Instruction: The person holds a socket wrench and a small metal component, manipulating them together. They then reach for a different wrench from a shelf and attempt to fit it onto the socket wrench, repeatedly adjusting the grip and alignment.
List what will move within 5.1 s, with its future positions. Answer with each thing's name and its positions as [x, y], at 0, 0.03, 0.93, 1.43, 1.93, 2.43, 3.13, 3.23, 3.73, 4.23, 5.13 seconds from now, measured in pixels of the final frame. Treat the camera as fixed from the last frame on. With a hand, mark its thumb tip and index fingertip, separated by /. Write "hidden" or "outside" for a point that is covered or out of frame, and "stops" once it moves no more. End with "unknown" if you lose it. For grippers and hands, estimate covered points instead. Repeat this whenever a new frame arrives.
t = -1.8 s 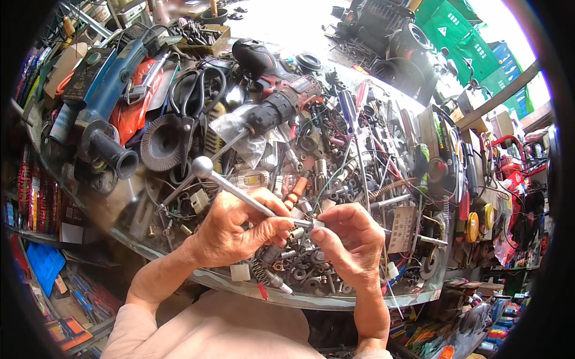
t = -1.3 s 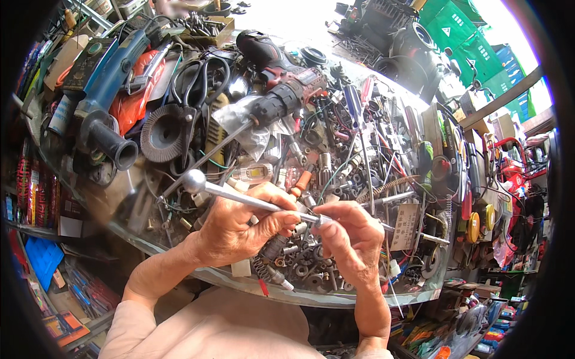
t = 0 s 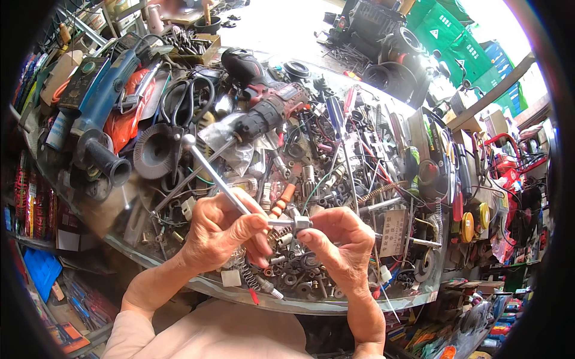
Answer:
bent silver socket wrench with ball end: [225, 189] [223, 190] [225, 202] [227, 202] [230, 204] [230, 206] stops
left hand: [257, 218]/[262, 216] [257, 218]/[261, 216] [272, 228]/[271, 224] [272, 229]/[272, 223] [275, 231]/[274, 225] [275, 234]/[275, 227] [274, 232]/[274, 226] [274, 233]/[273, 227] [272, 232]/[270, 227] stops
right hand: [300, 232]/[311, 222] [300, 234]/[310, 224] [301, 237]/[300, 220] [303, 237]/[302, 216] [301, 235]/[301, 219] [302, 230]/[301, 226] [309, 226]/[301, 222] [312, 223]/[300, 226] [300, 234]/[300, 221] [302, 232]/[298, 222] [303, 228]/[298, 218]

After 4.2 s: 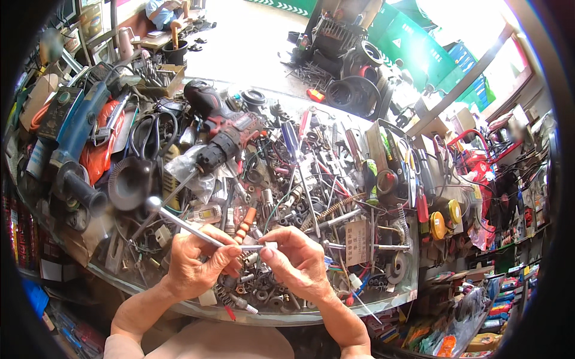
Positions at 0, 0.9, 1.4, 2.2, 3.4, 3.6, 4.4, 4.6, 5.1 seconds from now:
small silver hex nut: [270, 246] [272, 245] [271, 244] [270, 244] [274, 242] [269, 246] [269, 242] [275, 241] [256, 253]
right hand: [265, 250]/[261, 241] [265, 246]/[261, 238] [270, 244]/[262, 242] [274, 236]/[268, 243] [275, 240]/[267, 235] [270, 242]/[266, 238] [267, 246]/[263, 234] [275, 236]/[267, 239] [256, 260]/[251, 242]

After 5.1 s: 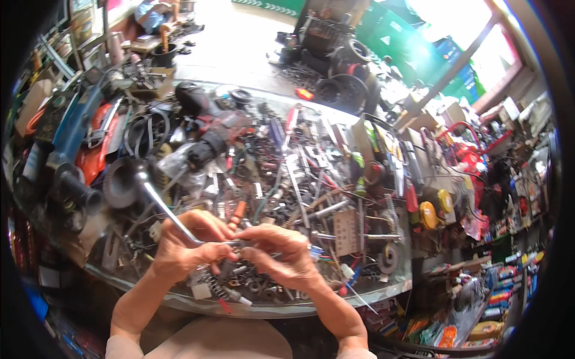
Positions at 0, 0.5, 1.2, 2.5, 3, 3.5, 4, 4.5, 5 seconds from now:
bent silver socket wrench with ball end: [178, 223] [183, 223] [208, 209] [201, 219] [202, 222] [199, 216] [200, 221] [309, 245] [316, 232]
small silver hex nut: [245, 244] [241, 248] [275, 227] [266, 228] [259, 232] [255, 239] [257, 245] [356, 273] hidden
left hand: [223, 247]/[221, 237] [232, 252]/[230, 244] [252, 226]/[250, 218] [247, 226]/[242, 219] [249, 232]/[244, 224] [244, 237]/[242, 228] [239, 239]/[236, 230] [347, 270]/[345, 264] [347, 241]/[340, 244]
right hand: [246, 252]/[241, 234] [249, 243]/[249, 246] [278, 219]/[275, 223] [264, 235]/[267, 228] [262, 234]/[263, 230] [260, 247]/[260, 231] [266, 250]/[263, 237] [350, 282]/[364, 267] [406, 225]/[407, 219]

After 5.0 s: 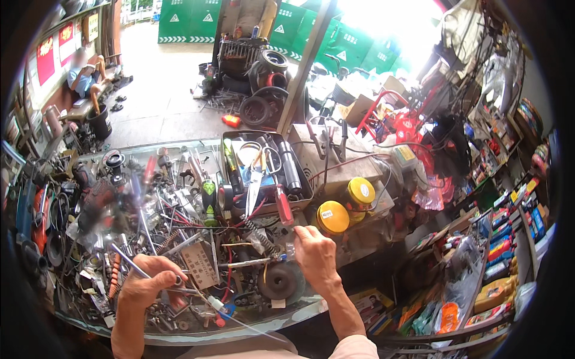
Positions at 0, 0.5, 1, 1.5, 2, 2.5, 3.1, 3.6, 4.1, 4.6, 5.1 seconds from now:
bent silver socket wrench with ball end: [139, 270] [149, 266] [151, 266] [141, 259] [102, 261] [102, 263] [91, 263] [91, 265] [92, 271] [93, 269] [88, 265]
small silver hex nut: hidden hidden hidden hidden hidden hidden [133, 271] [125, 276] [131, 283] [131, 280] [119, 263]
silver double open-end wrench: hidden hidden hidden [313, 238] hidden hidden [145, 277] [137, 284] [145, 290] [145, 287] [195, 263]
left hand: [173, 276]/[181, 279] [183, 266]/[192, 269] [184, 265]/[192, 266] [173, 261]/[180, 261] [125, 262]/[131, 263] [119, 264]/[127, 255] [112, 273]/[116, 263] [113, 280]/[116, 269] [117, 287]/[118, 277] [116, 284]/[118, 272] [110, 273]/[113, 263]
right hand: [296, 238]/[295, 231] [296, 221]/[294, 214] [303, 229]/[299, 219] [340, 244]/[342, 245] [238, 253]/[239, 259] [128, 276]/[125, 262] [137, 278]/[130, 262] [131, 283]/[122, 268] [134, 286]/[132, 279] [130, 284]/[132, 273] [180, 258]/[178, 258]

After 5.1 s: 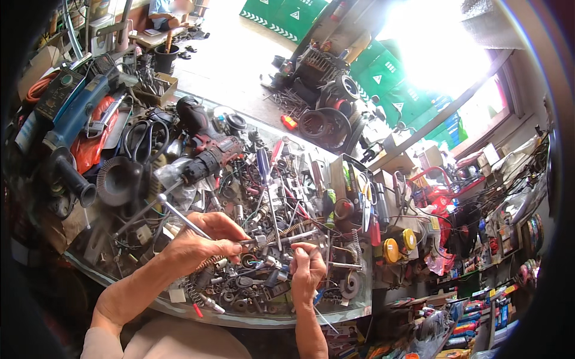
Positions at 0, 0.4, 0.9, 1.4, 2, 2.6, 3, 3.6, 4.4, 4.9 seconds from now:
bent silver socket wrench with ball end: [195, 228] [191, 226] [192, 225] [195, 227] [197, 227] [203, 234] [205, 238] [198, 232] [196, 239] [199, 244]
small silver hex nut: [261, 241] [259, 238] [259, 233] [262, 234] [260, 235] [268, 254] [267, 256] [263, 243] [255, 273] [253, 280]
silver double open-end wrench: [316, 256] [306, 244] [275, 255] [266, 263] [286, 276] [324, 292] [304, 289] [337, 265] [266, 302] [262, 317]
left hand: [240, 248]/[243, 237] [237, 245]/[239, 234] [234, 240]/[237, 230] [236, 243]/[241, 232] [237, 243]/[239, 233] [246, 257]/[249, 250] [245, 257]/[249, 252] [241, 249]/[243, 242] [229, 267]/[233, 259] [227, 273]/[235, 267]
right hand: [302, 248]/[296, 247] [311, 235]/[288, 232] [270, 260]/[273, 245] [258, 264]/[264, 249] [307, 260]/[295, 258] [341, 295]/[348, 282] [315, 294]/[323, 285] [320, 270]/[317, 257] [261, 298]/[259, 286] [260, 313]/[248, 311]

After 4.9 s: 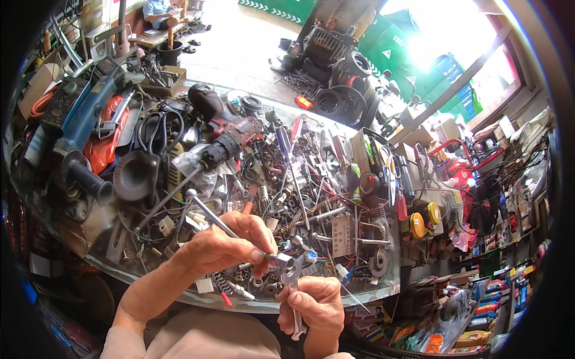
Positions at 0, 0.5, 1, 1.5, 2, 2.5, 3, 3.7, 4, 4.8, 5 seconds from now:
bent silver socket wrench with ball end: [226, 229] [229, 229] [224, 231] [220, 219] [230, 229] [234, 230] [231, 225] [232, 225] [241, 250] [244, 243] [241, 237]
small silver hex nut: [284, 262] [268, 267] [289, 241] [286, 220] [290, 238] [294, 254] [296, 254] [296, 256] [292, 286] [303, 264] [300, 260]
silver double open-end wrench: [295, 301] [284, 301] [297, 292] [320, 291] [360, 285] [350, 309] [301, 307] [321, 302] [337, 258] [328, 286] [350, 286]
left hand: [257, 257]/[265, 250] [243, 257]/[254, 251] [264, 247]/[268, 237] [266, 227]/[265, 224] [272, 247]/[273, 239] [270, 251]/[274, 248] [272, 248]/[277, 246] [271, 250]/[273, 250] [273, 287]/[275, 283] [282, 265]/[283, 260] [274, 257]/[279, 255]
right hand: [293, 296]/[280, 296] [280, 290]/[264, 293] [301, 268]/[283, 276] [325, 273]/[344, 245] [341, 292]/[327, 277] [340, 298]/[337, 281] [293, 287]/[296, 278] [300, 277]/[303, 267] [316, 265]/[310, 266] [325, 280]/[306, 287] [341, 282]/[324, 287]

